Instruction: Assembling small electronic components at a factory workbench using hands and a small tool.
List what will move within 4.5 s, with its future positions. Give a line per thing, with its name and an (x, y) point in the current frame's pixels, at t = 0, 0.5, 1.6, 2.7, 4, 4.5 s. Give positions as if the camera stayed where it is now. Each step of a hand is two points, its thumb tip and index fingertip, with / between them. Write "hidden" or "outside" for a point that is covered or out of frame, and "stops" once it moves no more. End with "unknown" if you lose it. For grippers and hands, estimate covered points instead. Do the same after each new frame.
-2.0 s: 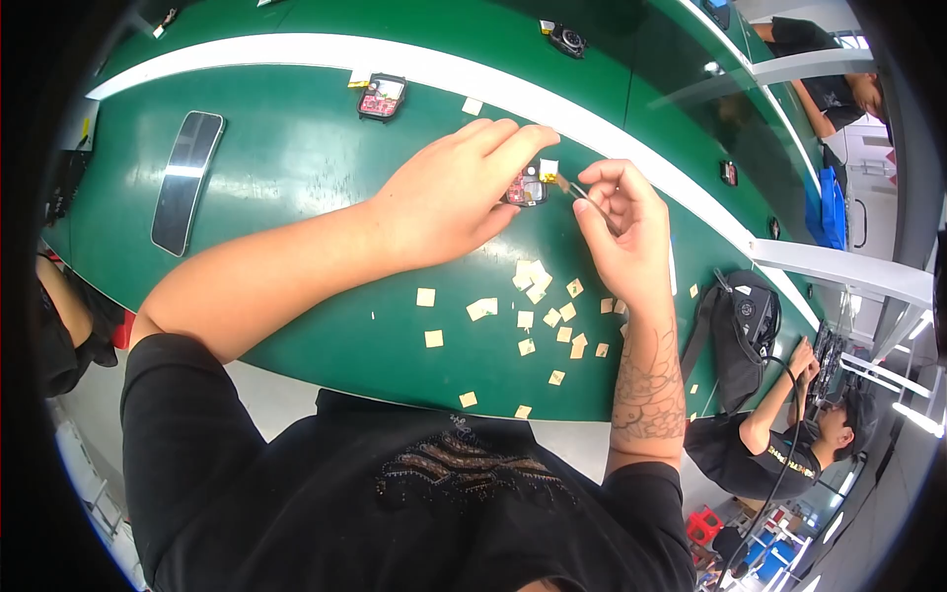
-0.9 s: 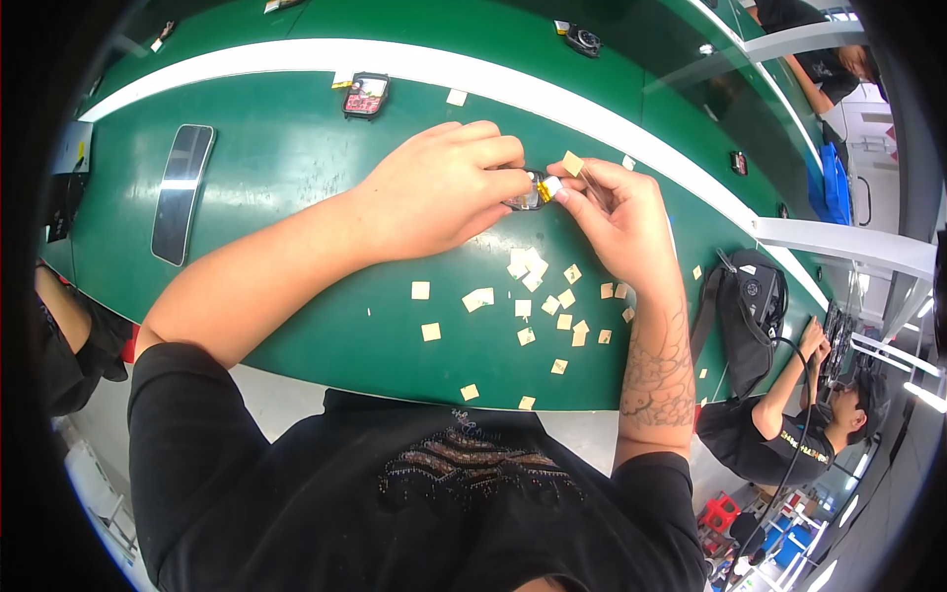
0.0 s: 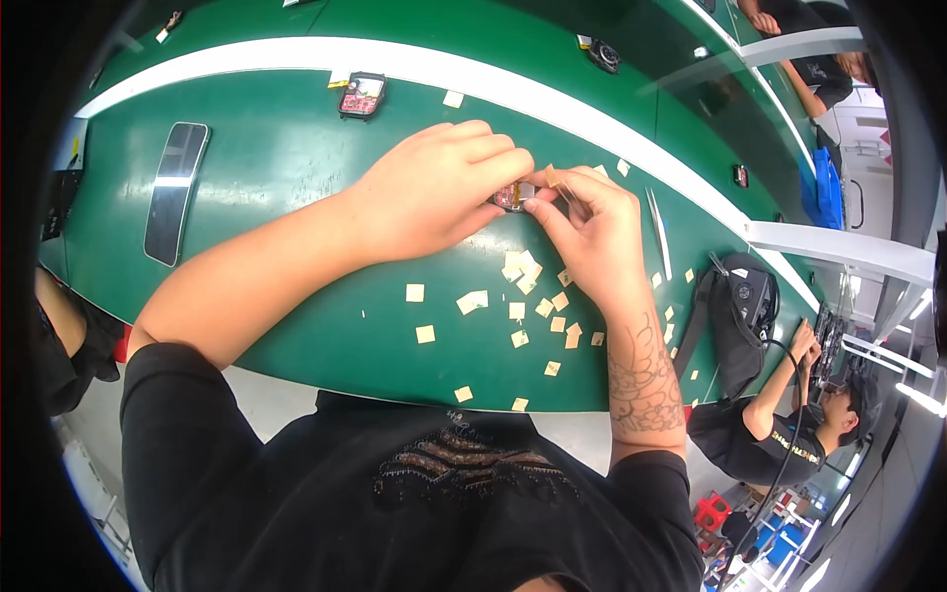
black watch module with battery: (515, 195) (514, 196) (525, 183) hidden (645, 98) (645, 98)
black watch module with battery: (604, 55) (604, 55) (604, 55) (668, 96) (516, 210) (470, 212)
metal tweezers: (571, 200) (563, 201) (569, 171) hidden (594, 175) (535, 217)
small yellow backing paper square: (550, 175) (538, 174) (550, 150) (627, 117) (578, 125) (578, 125)
left hand: (492, 207)/(515, 179) (493, 209)/(520, 175) (492, 203)/(530, 170) (627, 92)/(654, 76) (470, 209)/(510, 159) (469, 220)/(519, 173)
right hand: (532, 204)/(532, 180) (537, 200)/(535, 187) (532, 182)/(537, 170) (636, 139)/(632, 130) (570, 161)/(555, 155) (528, 219)/(535, 213)

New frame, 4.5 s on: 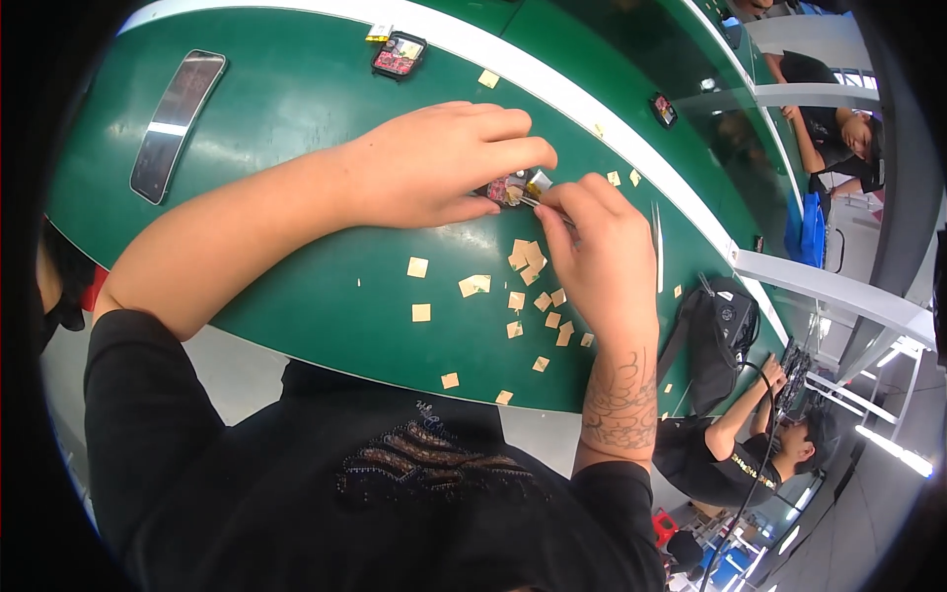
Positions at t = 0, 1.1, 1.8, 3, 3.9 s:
black watch module with battery: (511, 188) (512, 199) (531, 202) (534, 198) (556, 195)
metal tweezers: (547, 210) (553, 213) (570, 204) (608, 180) hidden
small yellow backing paper square: (513, 194) hidden hidden (590, 157) (628, 180)
left hand: (481, 203)/(542, 164) (501, 216)/(535, 180) (511, 220)/(536, 188) (473, 212)/(542, 177) (473, 206)/(536, 173)
right hand: (540, 211)/(548, 206) (551, 209)/(562, 209) (564, 205)/(571, 212) (595, 160)/(598, 168) (533, 202)/(545, 176)

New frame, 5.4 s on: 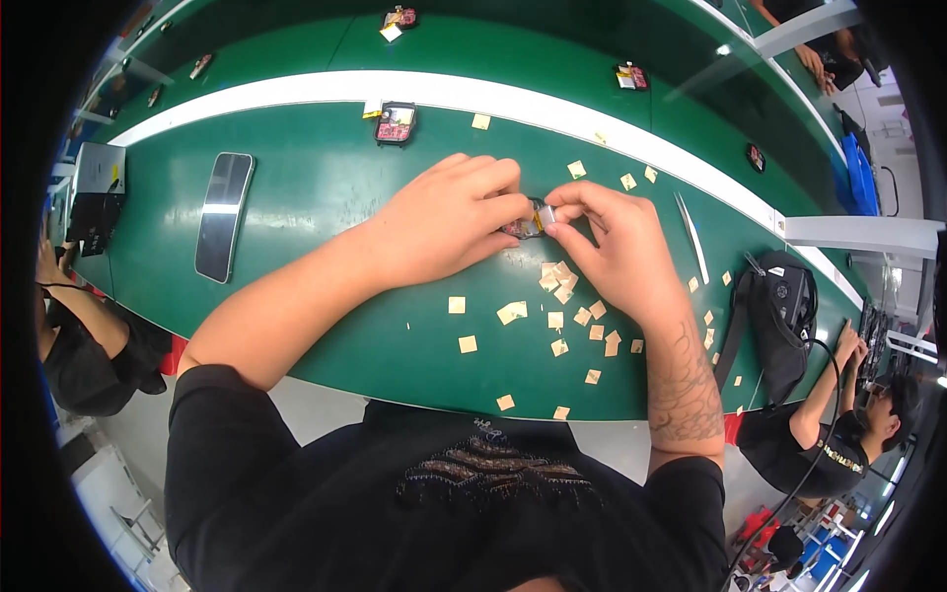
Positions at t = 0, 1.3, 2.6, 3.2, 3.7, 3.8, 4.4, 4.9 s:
black watch module with battery: (528, 219) (532, 227) (532, 228) (534, 226) (486, 224) (495, 222) (463, 218) (470, 192)
metal tweezers: (595, 221) (579, 225) (572, 230) (584, 242) hidden hidden hidden hidden
right hand: (554, 228)/(555, 206) (545, 232)/(542, 210) (540, 231)/(539, 217) (548, 257)/(544, 206) (535, 250)/(540, 198) (543, 253)/(550, 199) (530, 232)/(530, 202) (571, 163)/(569, 165)

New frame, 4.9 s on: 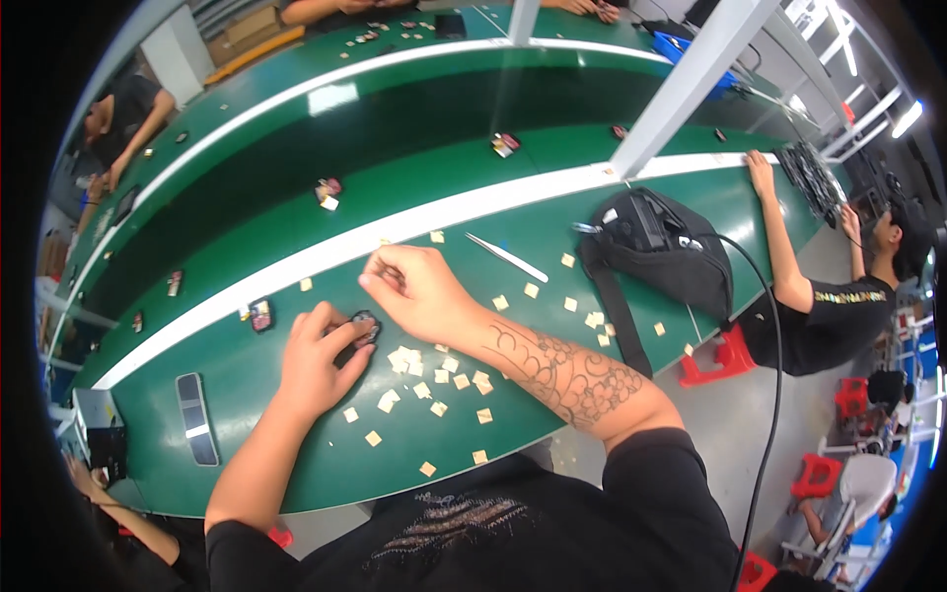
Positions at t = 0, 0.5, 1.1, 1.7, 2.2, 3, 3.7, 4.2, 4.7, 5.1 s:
black watch module with battery: (364, 329) (452, 149) hidden hidden (470, 143) stops
black watch module with battery: (506, 144) (506, 144) (509, 147) (505, 140) (353, 292) (375, 333) (397, 330) (386, 330) (387, 337) (391, 338)
metal tweezers: hidden hidden hidden hidden hidden (387, 315) (405, 330) (419, 300) (395, 334) (400, 332)
left hand: (365, 349)/(367, 326) (469, 162)/(467, 131) (516, 146)/(523, 139) (513, 155)/(505, 142) (363, 316)/(362, 277) (362, 357)/(346, 303) (380, 355)/(370, 305) (371, 354)/(366, 294) (365, 359)/(370, 308) (368, 361)/(372, 313)
right hand: (366, 278)/(368, 280) (400, 234)/(396, 253) (432, 197)/(421, 216) (429, 203)/(421, 223) (377, 271)/(380, 276) (394, 318)/(376, 308) (409, 335)/(401, 325) (414, 310)/(412, 303) (401, 338)/(399, 330) (401, 337)/(395, 329)

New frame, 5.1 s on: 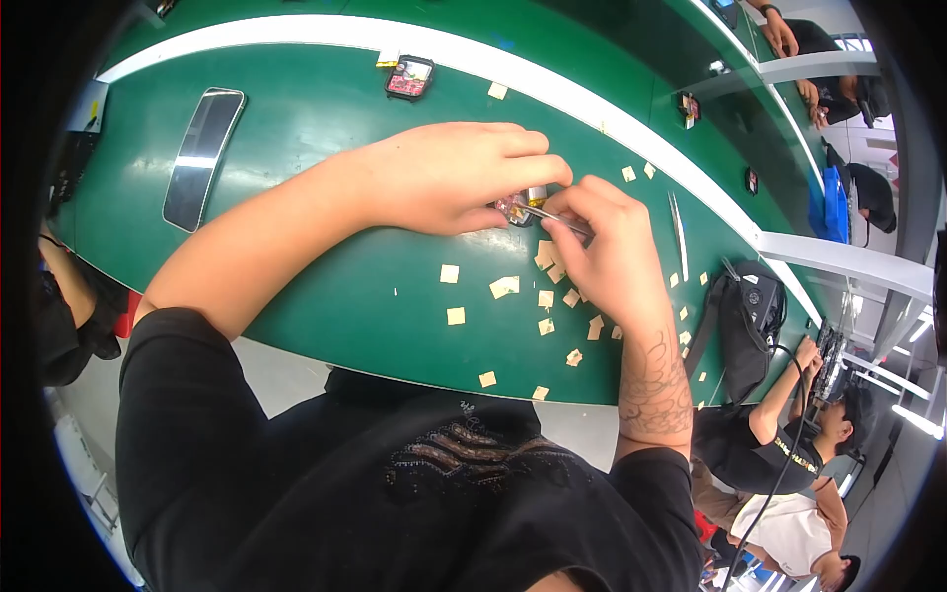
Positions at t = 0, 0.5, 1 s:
metal tweezers: (555, 219) (572, 224) (587, 204)
small yellow backing paper square: (518, 215) (534, 220) (575, 189)
left hand: (497, 220)/(558, 183) (495, 216)/(557, 175) (504, 225)/(570, 168)
right hand: (551, 224)/(554, 212) (564, 226)/(569, 218) (543, 212)/(548, 183)

